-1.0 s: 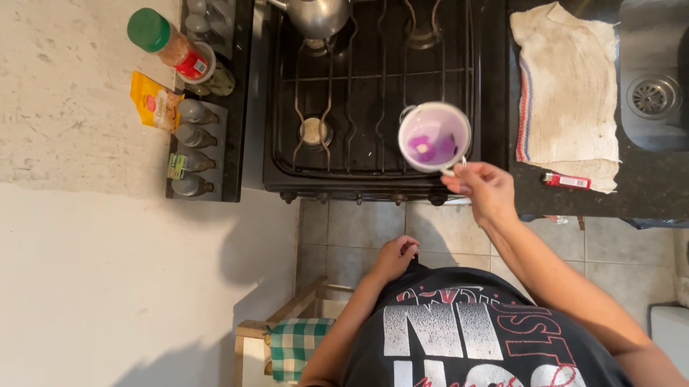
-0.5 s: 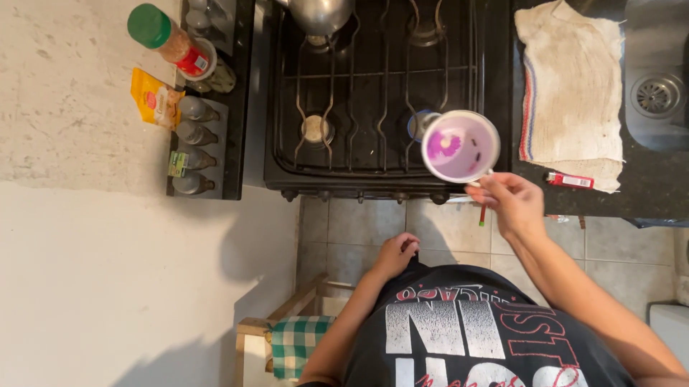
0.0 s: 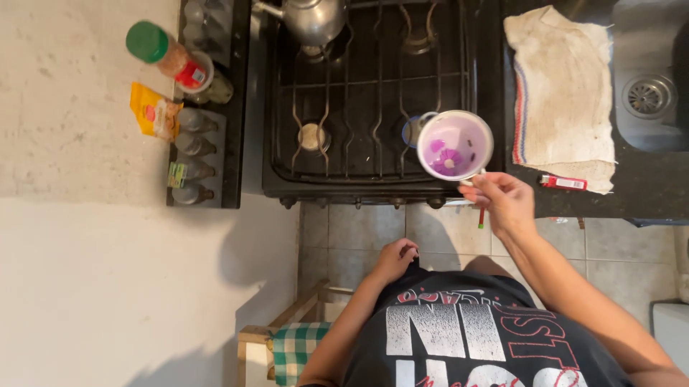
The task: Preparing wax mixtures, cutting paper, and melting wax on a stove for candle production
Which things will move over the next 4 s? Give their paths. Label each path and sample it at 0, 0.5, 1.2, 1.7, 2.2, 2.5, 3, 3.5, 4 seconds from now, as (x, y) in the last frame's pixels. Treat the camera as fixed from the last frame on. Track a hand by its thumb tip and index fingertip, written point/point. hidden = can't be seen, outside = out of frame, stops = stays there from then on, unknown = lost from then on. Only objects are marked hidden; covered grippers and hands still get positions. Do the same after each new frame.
small white enamel pot with purple wax: (454, 145) (452, 136) (428, 132) (426, 144) (421, 143) (418, 144) (421, 143) (433, 146) (420, 127)
left hand: (414, 250)/(418, 248) (440, 254)/(441, 249) (360, 215)/(364, 213) (358, 218)/(363, 217) (355, 228)/(359, 227) (346, 206)/(350, 207) (340, 156)/(348, 155) (357, 220)/(350, 225) (361, 222)/(354, 225)
right hand: (472, 179)/(475, 180) (480, 163)/(480, 161) (449, 157)/(452, 156) (443, 169)/(445, 170) (438, 171)/(441, 172) (437, 171)/(441, 169) (439, 171)/(440, 169) (441, 176)/(444, 178) (415, 161)/(417, 164)

